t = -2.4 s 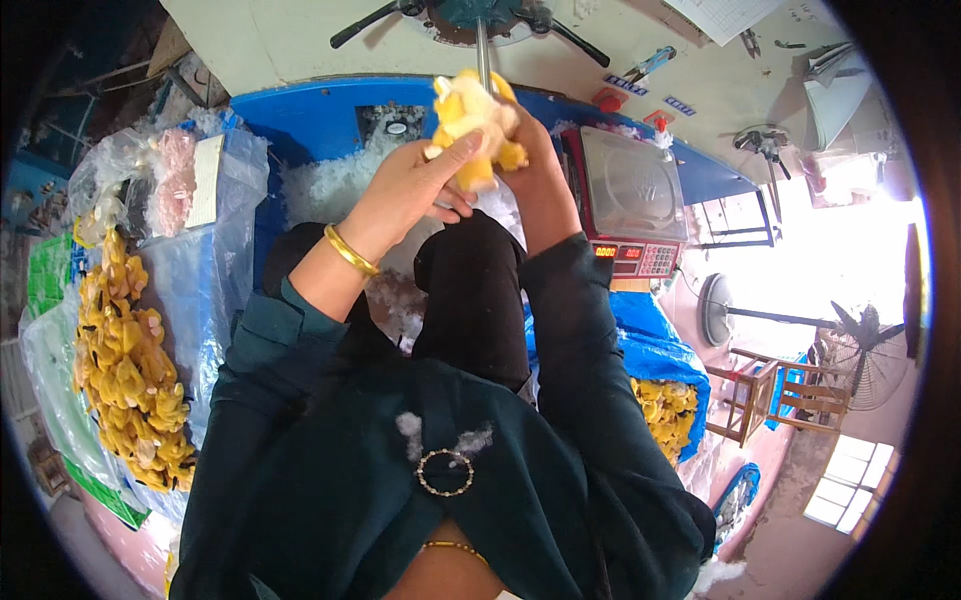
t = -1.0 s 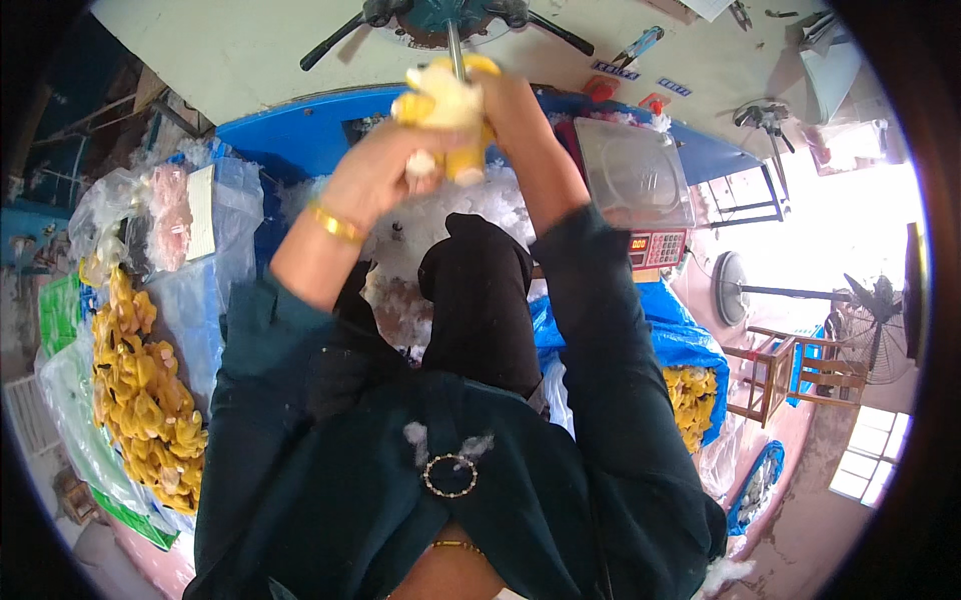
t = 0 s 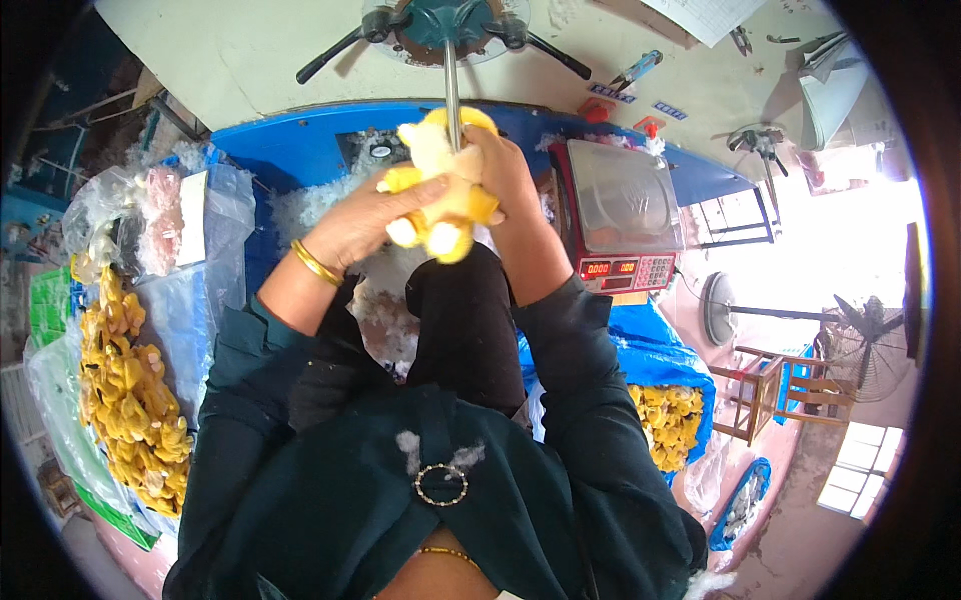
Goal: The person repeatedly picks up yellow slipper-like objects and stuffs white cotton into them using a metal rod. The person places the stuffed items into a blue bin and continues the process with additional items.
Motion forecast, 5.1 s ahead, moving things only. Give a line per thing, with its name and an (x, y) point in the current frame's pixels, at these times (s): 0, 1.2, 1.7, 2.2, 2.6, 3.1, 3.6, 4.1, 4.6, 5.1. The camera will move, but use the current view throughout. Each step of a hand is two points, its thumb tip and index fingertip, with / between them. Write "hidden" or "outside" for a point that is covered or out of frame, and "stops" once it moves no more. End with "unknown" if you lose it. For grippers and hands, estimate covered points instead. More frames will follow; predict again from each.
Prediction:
yellow plush toy: (444, 183) (451, 172) (425, 224) (614, 218) (614, 218) (531, 244) (365, 282) (420, 266) hidden hidden
left hand: (444, 181)/(454, 164) (459, 142)/(483, 141) (446, 217)/(476, 205) (374, 258)/(394, 266) (364, 282)/(379, 288) (420, 317)/(420, 290) (406, 316)/(395, 268) (434, 332)/(437, 296) (107, 349)/(98, 343) (205, 300)/(197, 276)
right hand: (462, 124)/(444, 127) (440, 129)/(433, 130) (451, 182)/(454, 172) (651, 231)/(644, 238) (651, 254)/(677, 238) (540, 281)/(545, 262) (423, 284)/(422, 285) (455, 323)/(458, 295) (644, 349)/(655, 345) (401, 273)/(389, 252)

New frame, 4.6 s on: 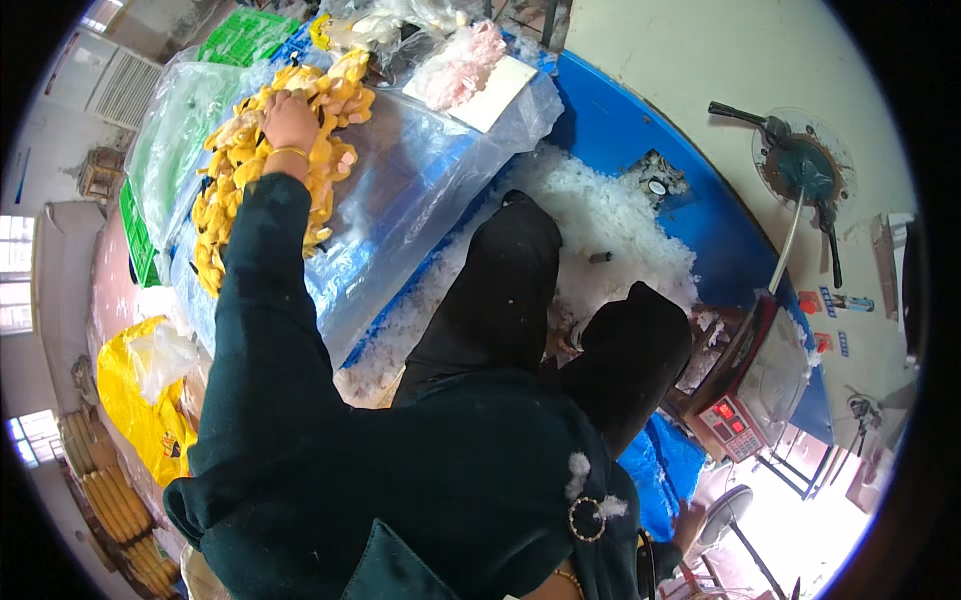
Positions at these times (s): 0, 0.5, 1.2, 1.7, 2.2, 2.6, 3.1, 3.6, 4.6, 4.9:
yellow plush toy: hidden (543, 174) (664, 343) (760, 300) (758, 310) (765, 263) (750, 272) (728, 317) (736, 279) (760, 272)
left hand: (311, 106)/(306, 94) (524, 173)/(529, 148) (662, 350)/(667, 334) (748, 270)/(763, 268) (753, 267)/(762, 267) (783, 232)/(773, 217) (790, 242)/(774, 232) (771, 285)/(755, 277) (772, 292)/(741, 265) (763, 310)/(749, 273)
right hand: (683, 504)/(690, 508) (672, 312)/(677, 290) (680, 352)/(688, 341) (766, 315)/(773, 319) (763, 328)/(769, 337) (751, 289)/(761, 304) (760, 301)/(751, 302) (738, 301)/(747, 311) (751, 282)/(752, 300) (791, 248)/(773, 244)

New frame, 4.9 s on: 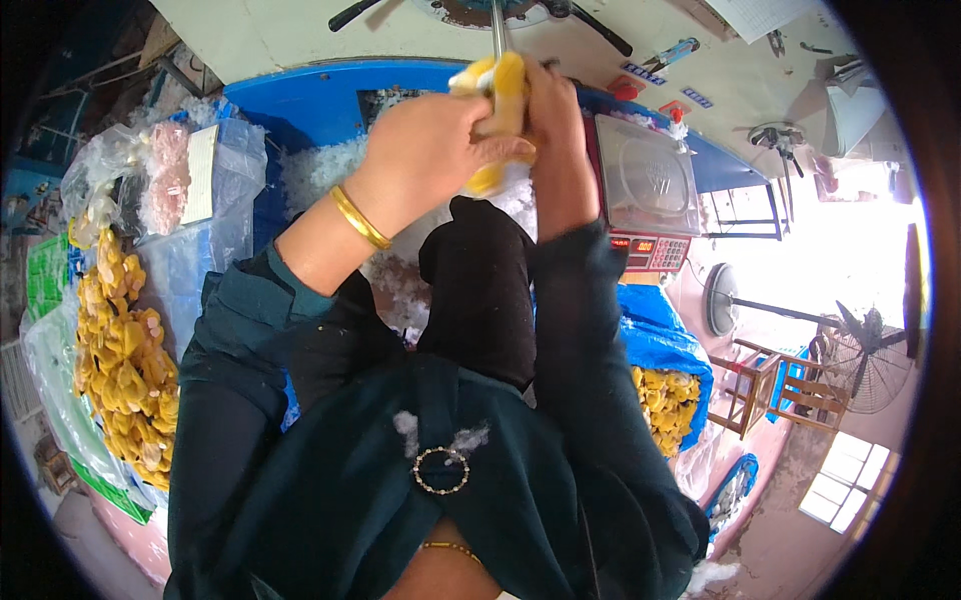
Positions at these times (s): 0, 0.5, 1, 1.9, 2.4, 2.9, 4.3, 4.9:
yellow plush toy: (497, 112) (475, 134) (476, 175) (480, 97) (472, 79) (475, 84) (478, 126) (494, 103)
left hand: (518, 149)/(474, 128) (457, 170)/(443, 146) (467, 193)/(441, 173) (484, 151)/(471, 147) (528, 125)/(524, 126) (509, 107)/(504, 120) (476, 119)/(474, 122) (523, 88)/(535, 101)
right hand: (522, 59)/(503, 71) (533, 102)/(507, 116) (515, 137)/(491, 125) (472, 73)/(469, 71) (492, 41)/(491, 49) (492, 45)/(481, 57) (523, 80)/(498, 76) (502, 48)/(472, 59)

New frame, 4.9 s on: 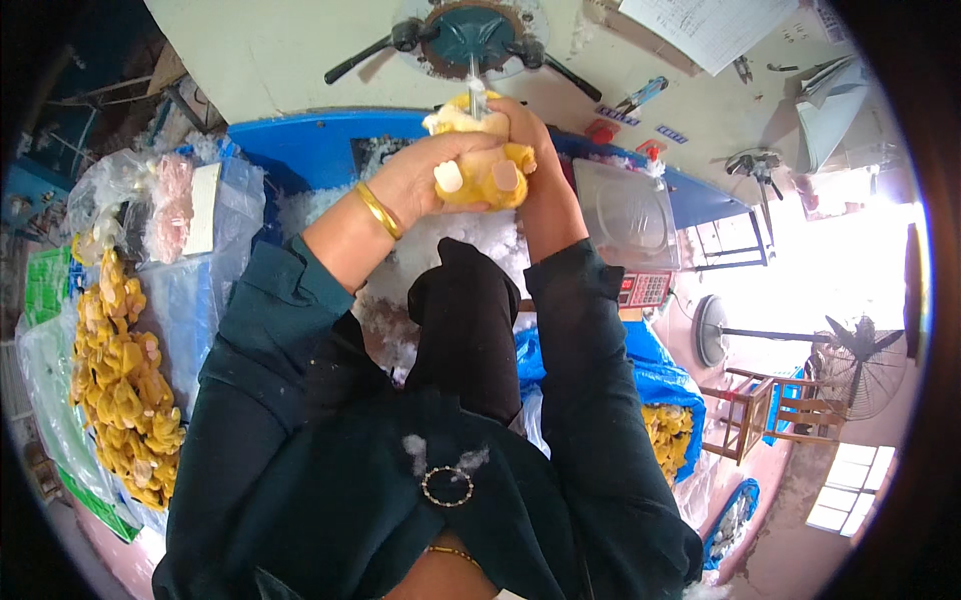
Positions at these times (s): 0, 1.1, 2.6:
yellow plush toy: (478, 153) (613, 233) (428, 349)
left hand: (498, 141)/(511, 152) (385, 258)/(401, 268) (486, 360)/(485, 327)
right hand: (483, 102)/(456, 112) (647, 262)/(666, 259) (485, 350)/(488, 337)

